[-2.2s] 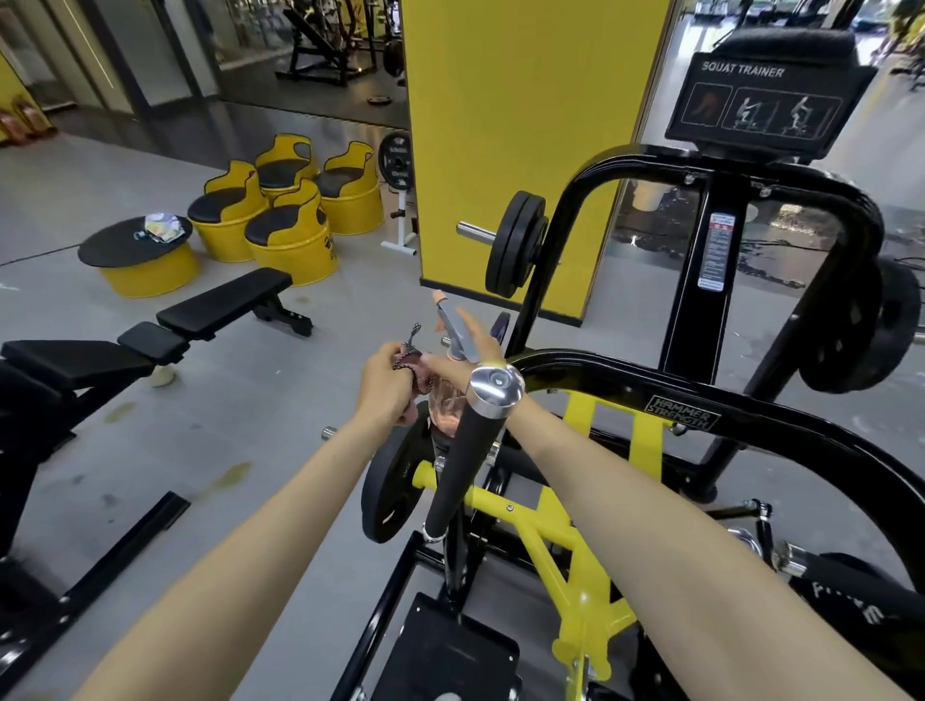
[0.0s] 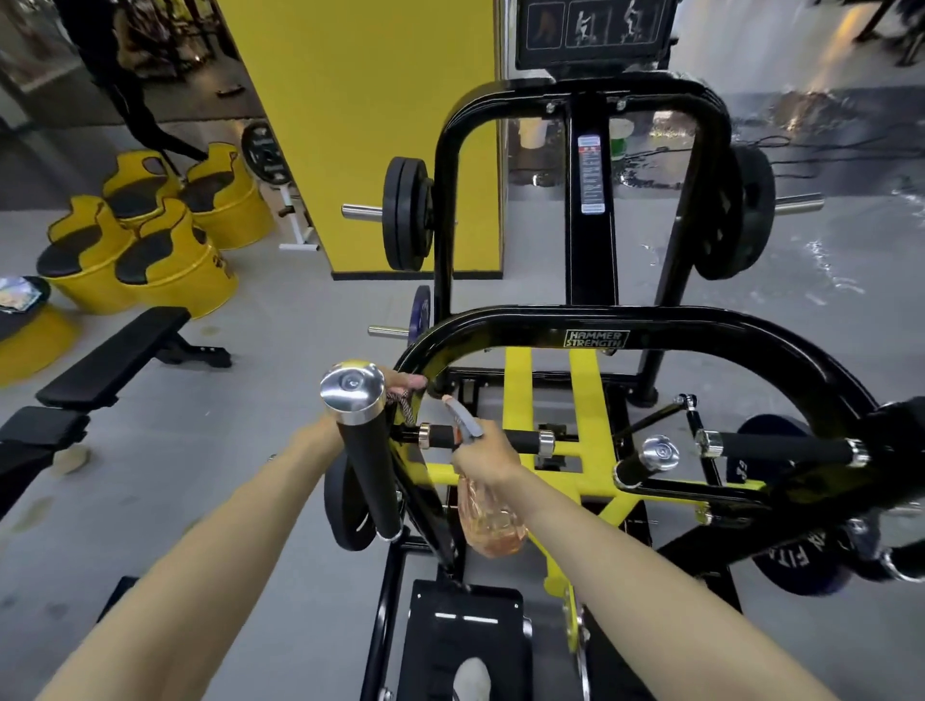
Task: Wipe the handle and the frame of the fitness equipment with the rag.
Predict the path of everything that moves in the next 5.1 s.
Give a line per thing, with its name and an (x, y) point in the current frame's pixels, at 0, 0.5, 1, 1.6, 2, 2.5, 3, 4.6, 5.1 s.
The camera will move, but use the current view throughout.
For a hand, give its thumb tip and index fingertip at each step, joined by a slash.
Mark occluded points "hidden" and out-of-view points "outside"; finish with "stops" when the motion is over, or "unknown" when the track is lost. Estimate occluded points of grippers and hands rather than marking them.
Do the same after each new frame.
pink rag: hidden hidden hidden (340, 553) (352, 406) (360, 437) (343, 438) (393, 386) (388, 399)
pink translucent spray bottle: (484, 491) (497, 511) (508, 515) (499, 524) (462, 491) (454, 492) (447, 498) (449, 493) (459, 491)
right hand: (461, 463)/(453, 449) (470, 477)/(454, 420) (476, 484)/(462, 424) (480, 488)/(465, 477) (443, 460)/(442, 405) (438, 460)/(444, 442) (432, 463)/(439, 450) (441, 455)/(440, 449) unknown

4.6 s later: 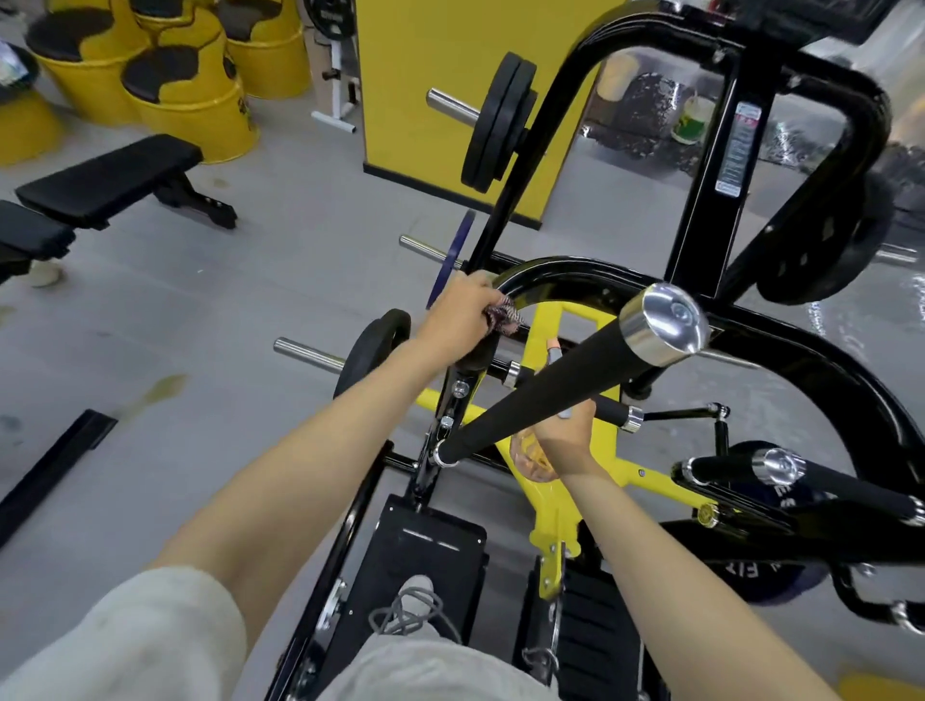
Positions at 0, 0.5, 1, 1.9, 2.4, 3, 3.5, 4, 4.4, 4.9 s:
pink rag: (500, 314) (498, 326) (495, 340) (515, 334) (449, 327) (435, 413) (411, 473) (623, 476) (681, 480) (740, 544)
pink translucent spray bottle: (539, 441) (543, 441) (546, 442) (544, 437) (539, 440) (543, 443) (571, 472) (689, 638) (731, 683) (727, 698)

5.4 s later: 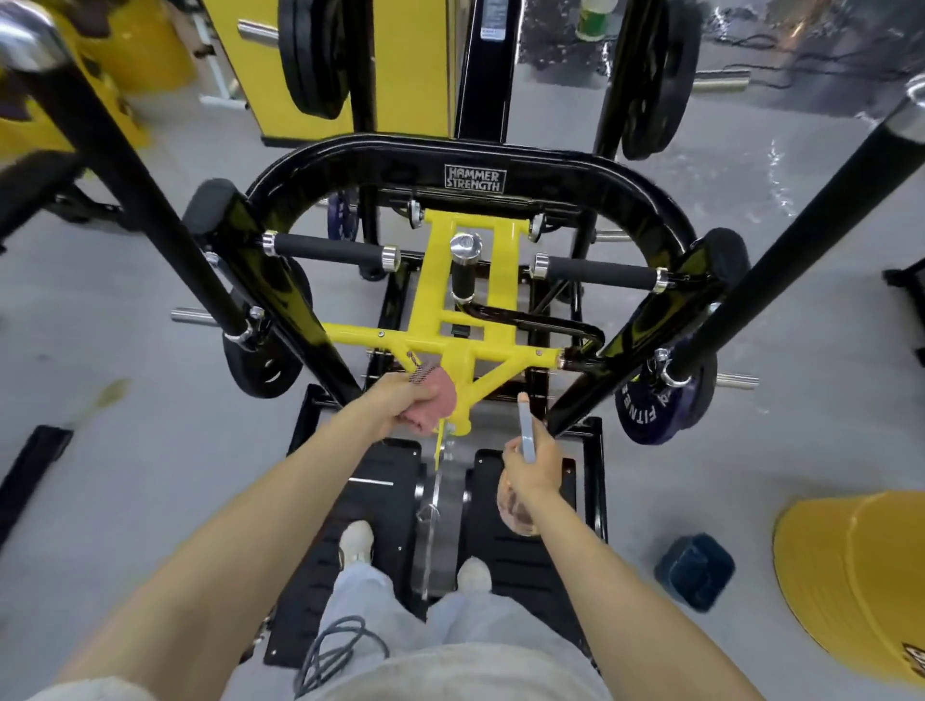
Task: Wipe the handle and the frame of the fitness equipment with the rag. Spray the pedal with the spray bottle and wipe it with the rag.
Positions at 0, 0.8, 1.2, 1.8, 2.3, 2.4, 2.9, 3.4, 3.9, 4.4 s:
pink rag: (431, 396) (318, 480) (251, 512) (266, 542) (280, 514) (283, 517) (283, 535) (302, 519) (325, 512) (322, 517)
pink translucent spray bottle: (520, 487) (423, 549) (336, 561) (338, 567) (322, 557) (317, 554) (329, 557) (341, 521) (382, 524) (375, 546)
left hand: (437, 391)/(434, 392) (323, 463)/(319, 477) (251, 502)/(251, 511) (262, 532)/(267, 535) (272, 509)/(278, 513) (275, 512)/(280, 514) (281, 526)/(287, 525) (299, 509)/(303, 516) (318, 504)/(325, 506) (313, 510)/(322, 511)
right hand: (516, 445)/(515, 413) (425, 511)/(419, 491) (336, 528)/(327, 512) (333, 540)/(324, 522) (321, 531)/(323, 506) (316, 531)/(317, 507) (326, 529)/(324, 501) (342, 489)/(349, 486) (381, 496)/(389, 493) (374, 519)/(383, 515)

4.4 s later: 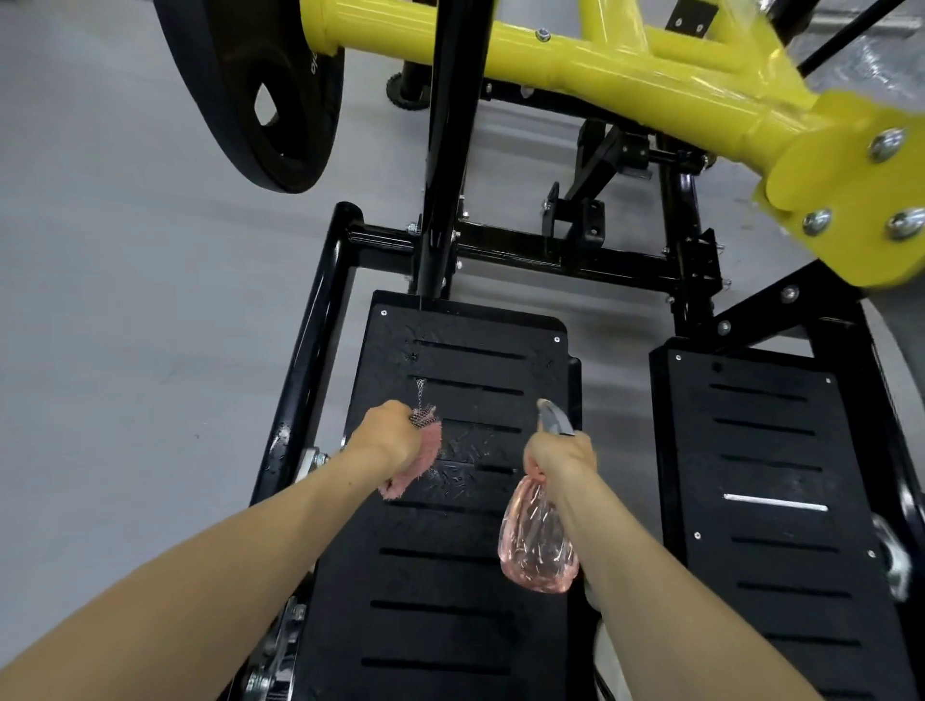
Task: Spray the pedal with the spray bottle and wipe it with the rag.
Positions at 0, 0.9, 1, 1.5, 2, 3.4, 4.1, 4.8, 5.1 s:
pink rag: (416, 451) (297, 535) (301, 552) (383, 573) (396, 626) outside outside (506, 697) (519, 687)
pink translucent spray bottle: (542, 517) (404, 668) (406, 692) (548, 625) outside outside outside (698, 678) (696, 680)
left hand: (396, 432)/(414, 437) (288, 516)/(296, 530) (289, 529)/(297, 532) (371, 552)/(384, 554) (372, 612)/(397, 592) outside outside (496, 675)/(498, 635) (505, 669)/(515, 661)
right hand: (534, 456)/(550, 449) (394, 565)/(403, 567) (394, 588)/(403, 590) (554, 544)/(556, 543) (556, 654)/(566, 660) outside outside (751, 664)/(743, 681) outside

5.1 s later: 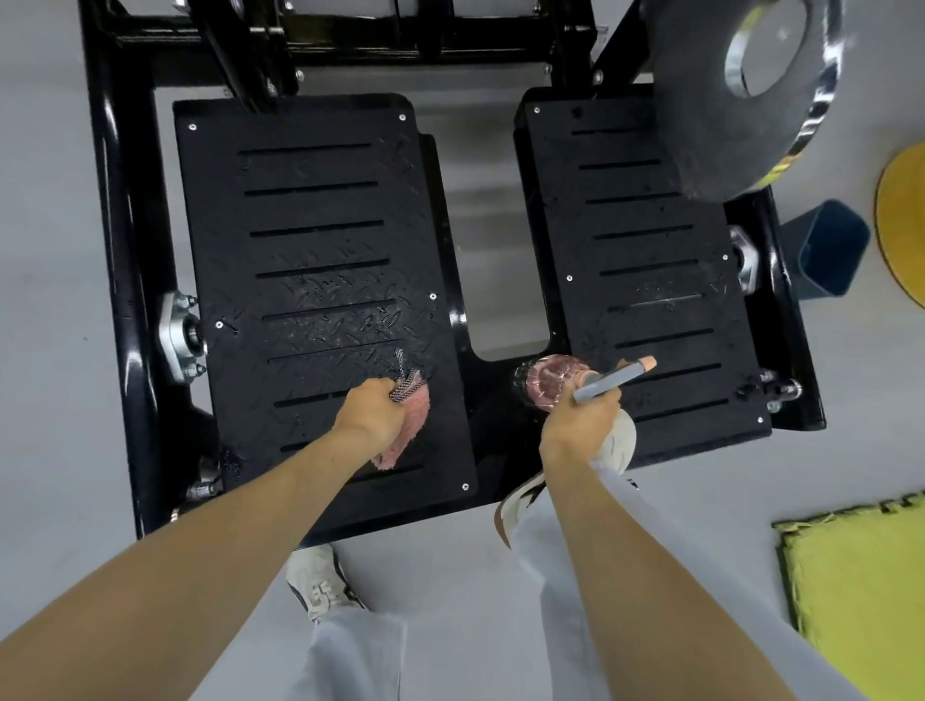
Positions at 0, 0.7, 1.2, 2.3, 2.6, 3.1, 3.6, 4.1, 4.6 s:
pink rag: (405, 418) (281, 393) (188, 386) (215, 375) (177, 374) (144, 358) (143, 259) (249, 329) (236, 353)
left hand: (387, 407)/(400, 403) (250, 389)/(269, 378) (138, 360)/(154, 341) (100, 391)/(123, 396) (97, 321)/(119, 333) (58, 316)/(97, 307) (172, 315)/(150, 229) (128, 282)/(173, 311) (177, 340)/(180, 335)
right hand: (572, 383)/(591, 386) (309, 370)/(308, 371) (215, 315)/(166, 356) (265, 333)/(242, 357) (232, 334)/(251, 367) (199, 269)/(170, 342) (230, 258)/(216, 312) (330, 232)/(237, 303) (273, 340)/(290, 295)

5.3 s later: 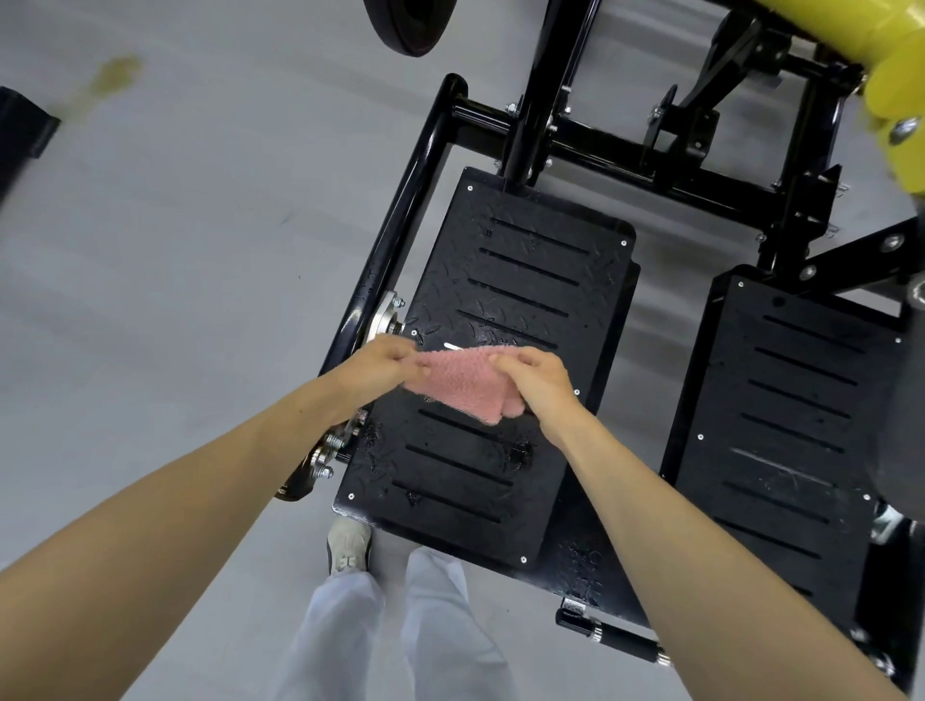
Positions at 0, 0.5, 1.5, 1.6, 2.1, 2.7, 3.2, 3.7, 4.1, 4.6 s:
pink rag: (465, 380) (456, 378) (362, 297) (378, 293) (458, 259) (504, 205) (502, 206) (478, 202) (517, 219) (554, 242)
left hand: (430, 374)/(426, 376) (430, 335)/(415, 346) (357, 285)/(365, 284) (381, 277)/(386, 278) (458, 250)/(454, 243) (487, 218)/(496, 198) (486, 224)/(501, 200) (469, 221)/(474, 195) (499, 228)/(510, 204) (531, 243)/(556, 226)
right hand: (493, 359)/(494, 371) (475, 358)/(485, 360) (425, 295)/(413, 303) (434, 298)/(424, 306) (538, 309)/(552, 306) (569, 294)/(620, 276) (550, 307)/(605, 278) (551, 305)/(605, 278) (547, 310)/(604, 278) (546, 319)/(605, 278)

